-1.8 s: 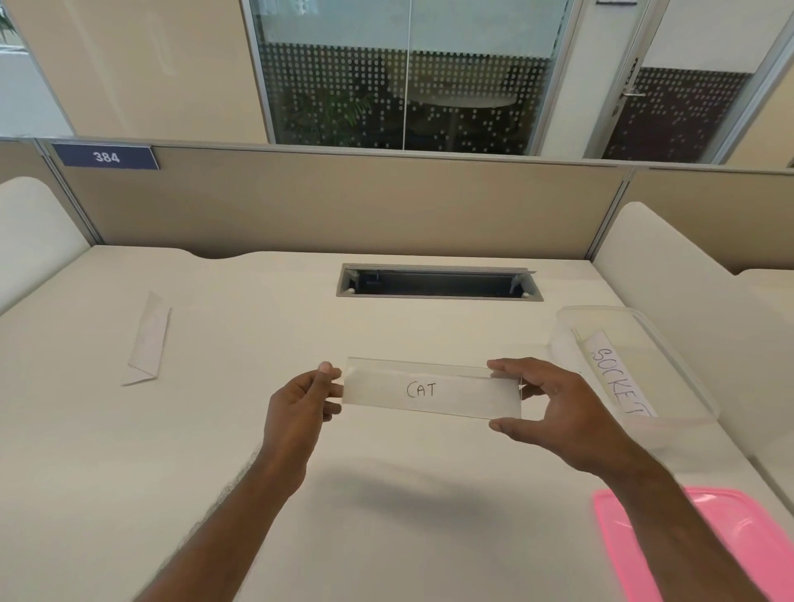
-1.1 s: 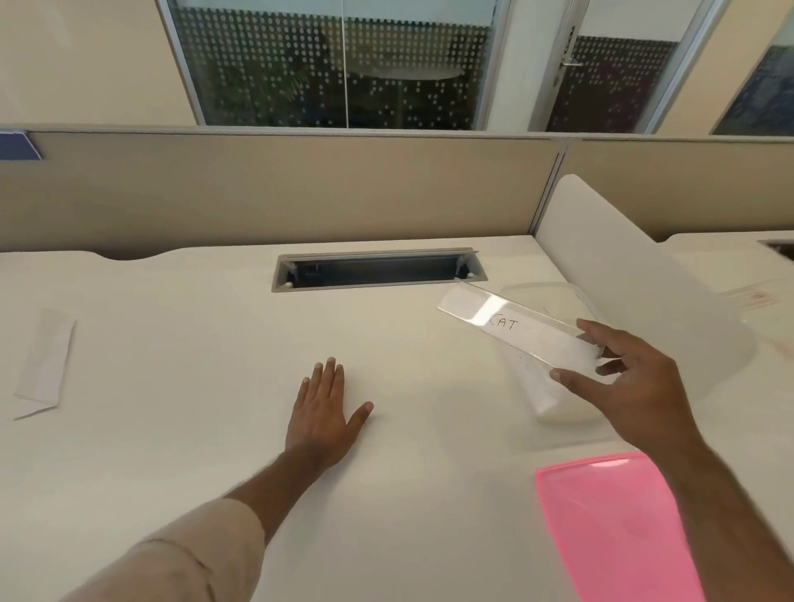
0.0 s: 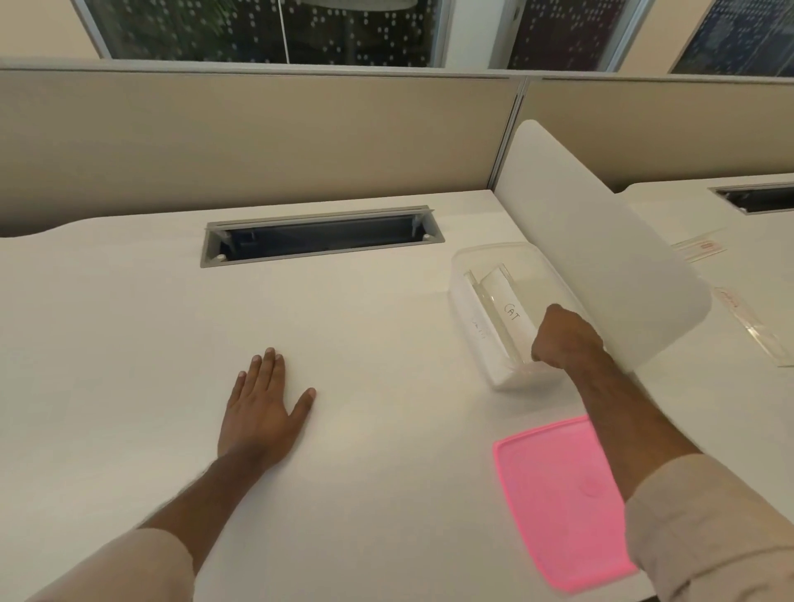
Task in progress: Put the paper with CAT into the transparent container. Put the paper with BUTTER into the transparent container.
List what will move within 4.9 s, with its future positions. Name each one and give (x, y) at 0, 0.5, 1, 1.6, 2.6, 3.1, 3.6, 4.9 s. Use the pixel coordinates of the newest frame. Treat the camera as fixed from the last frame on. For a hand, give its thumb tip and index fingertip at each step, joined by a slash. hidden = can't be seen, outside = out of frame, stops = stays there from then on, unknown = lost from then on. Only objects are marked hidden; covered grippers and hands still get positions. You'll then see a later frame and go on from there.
BUTTER paper in clear holder: outside outside outside outside (13, 337) (125, 418) (210, 459) (259, 400)
left hand: (307, 388)/(272, 352) (285, 390)/(251, 354) (4, 433)/outside outside outside (24, 444)/(17, 437) (88, 473)/(113, 467) (156, 474)/(74, 355)
right hand: (545, 349)/(550, 332) (483, 307)/(493, 301) (220, 352)/(226, 341) (12, 365)/(15, 352) (75, 298)/(72, 302) (208, 387)/(190, 385) (290, 424)/(275, 412) (368, 354)/(348, 357)

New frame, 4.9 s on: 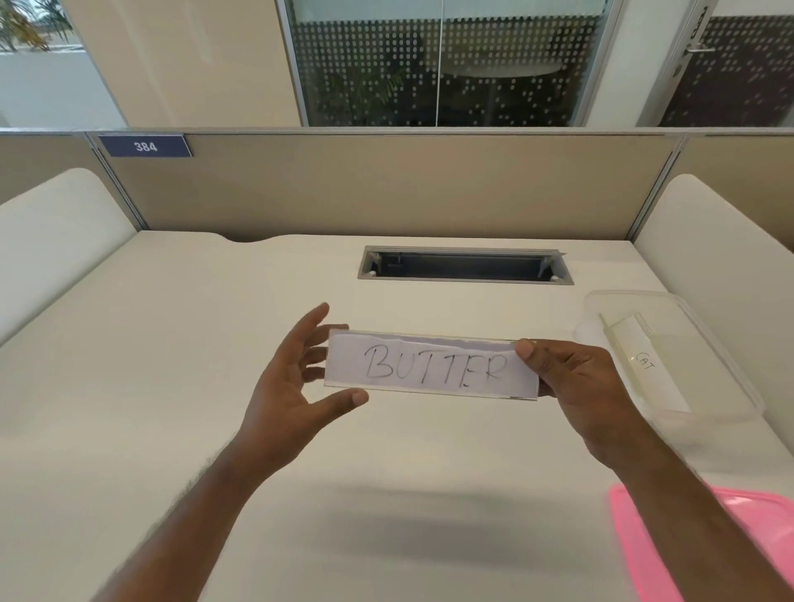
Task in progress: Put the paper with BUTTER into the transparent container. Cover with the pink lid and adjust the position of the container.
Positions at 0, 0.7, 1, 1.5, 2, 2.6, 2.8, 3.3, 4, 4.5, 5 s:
BUTTER paper in clear holder: (432, 365) (490, 363) (508, 364) (560, 349) (710, 329) (684, 353) (672, 354) stops
pink plastic lid: (713, 559) (713, 559) (713, 559) (713, 559) (713, 559) (713, 559) (713, 559) (713, 559) (725, 570) (633, 496) (588, 411)
left hand: (363, 395)/(326, 307) (418, 407)/(394, 328) (434, 407)/(408, 328) (448, 387)/(416, 335) (465, 400)/(432, 364) (462, 401)/(429, 363) (462, 402)/(430, 363) (461, 401)/(429, 364) (460, 403)/(429, 367) (462, 396)/(435, 367) (521, 441)/(539, 405)
right hand: (525, 345)/(502, 347) (579, 400)/(569, 310) (602, 403)/(588, 321) (632, 396)/(635, 324) (733, 361)/(778, 319) (690, 396)/(729, 365) (676, 402)/(719, 372) (696, 388)/(706, 378) (729, 509)/(696, 478) (698, 451)/(686, 446) (673, 388)/(668, 389)

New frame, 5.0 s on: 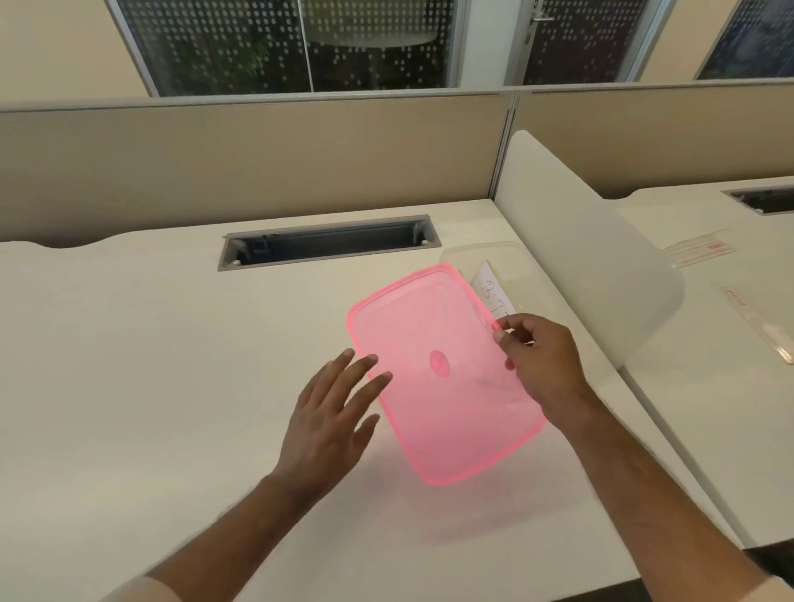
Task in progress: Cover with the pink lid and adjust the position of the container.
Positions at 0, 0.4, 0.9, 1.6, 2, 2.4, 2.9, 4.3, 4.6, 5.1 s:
pink plastic lid: (440, 366) (436, 369) (445, 263) (496, 273) (511, 281) stops
transparent plastic container: (496, 285) (496, 285) (496, 285) (496, 285) (496, 285) (496, 285) (533, 230) (513, 230) (553, 227) (564, 241)
left hand: (374, 411)/(382, 371) (361, 368)/(378, 362) (406, 313)/(407, 306) (454, 273)/(451, 286) (469, 279)/(453, 293) (469, 281)/(443, 282) (464, 278)/(446, 283) (462, 282)/(447, 298) (465, 278)/(447, 281) (448, 237)/(432, 262)
right hand: (497, 330)/(493, 331) (489, 326)/(476, 333) (500, 299)/(495, 276) (536, 283)/(544, 289) (549, 293)/(563, 303) (557, 293)/(562, 296) (559, 290)/(560, 302) (543, 273)/(555, 291) stops

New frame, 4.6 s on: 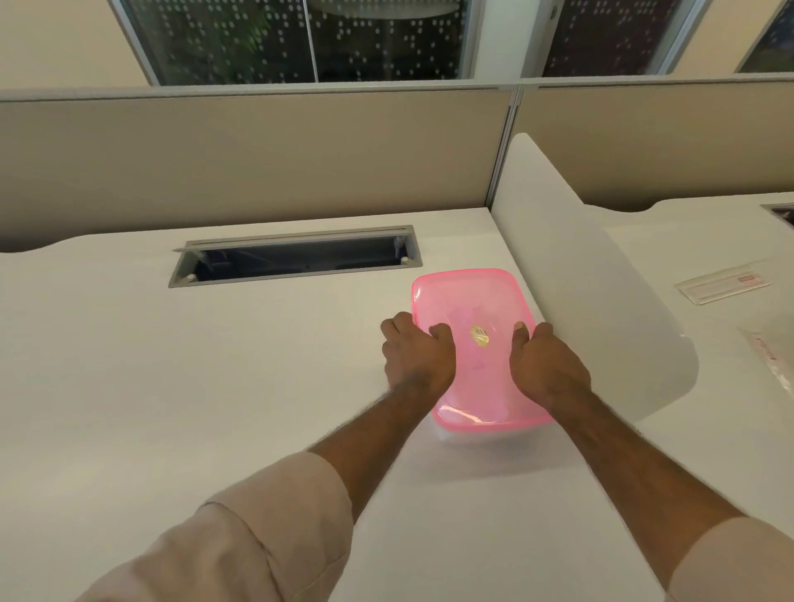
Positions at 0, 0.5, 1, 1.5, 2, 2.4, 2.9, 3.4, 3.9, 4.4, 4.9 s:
transparent plastic container: (480, 360) (486, 357) (485, 353) (484, 348) (484, 348) (484, 347) (483, 350) (485, 351) (487, 357) (490, 368) (498, 380)
left hand: (432, 322)/(413, 321) (420, 265)/(404, 289) (419, 268)/(403, 289) (420, 271)/(408, 293) (420, 270)/(409, 292) (418, 271)/(413, 293) (418, 271)/(411, 292) (419, 268)/(410, 289) (423, 307)/(413, 320) (426, 359)/(423, 411) (426, 357)/(426, 408)
right hand: (524, 323)/(537, 341) (522, 324)/(535, 341) (502, 276)/(519, 291) (498, 267)/(499, 283) (498, 270)/(502, 281) (496, 272)/(499, 282) (500, 255)/(510, 277) (543, 325)/(536, 367) stops

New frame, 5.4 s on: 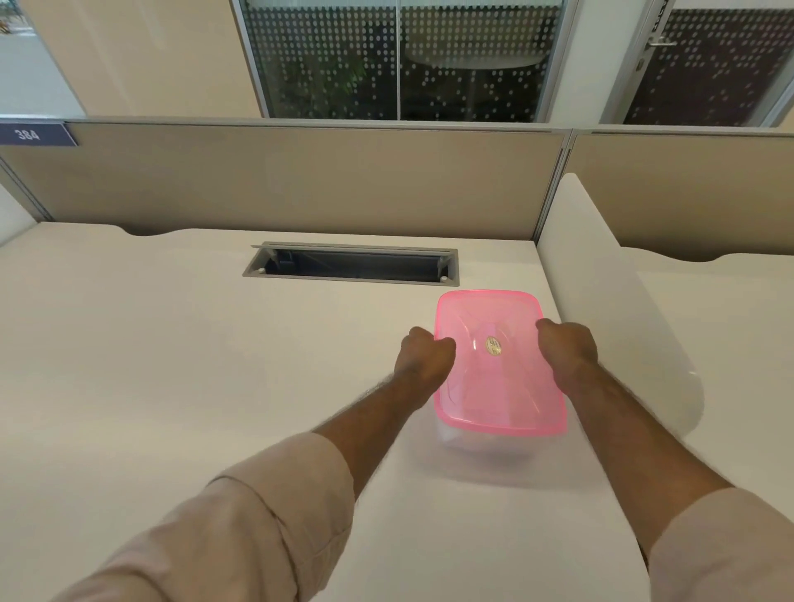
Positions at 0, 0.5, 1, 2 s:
left hand: (443, 348)/(442, 352) (451, 299)/(418, 290) (441, 286)/(441, 300) (441, 288)/(440, 301)
right hand: (540, 327)/(542, 342) (519, 285)/(529, 309) (524, 286)/(530, 314) (530, 298)/(525, 306)

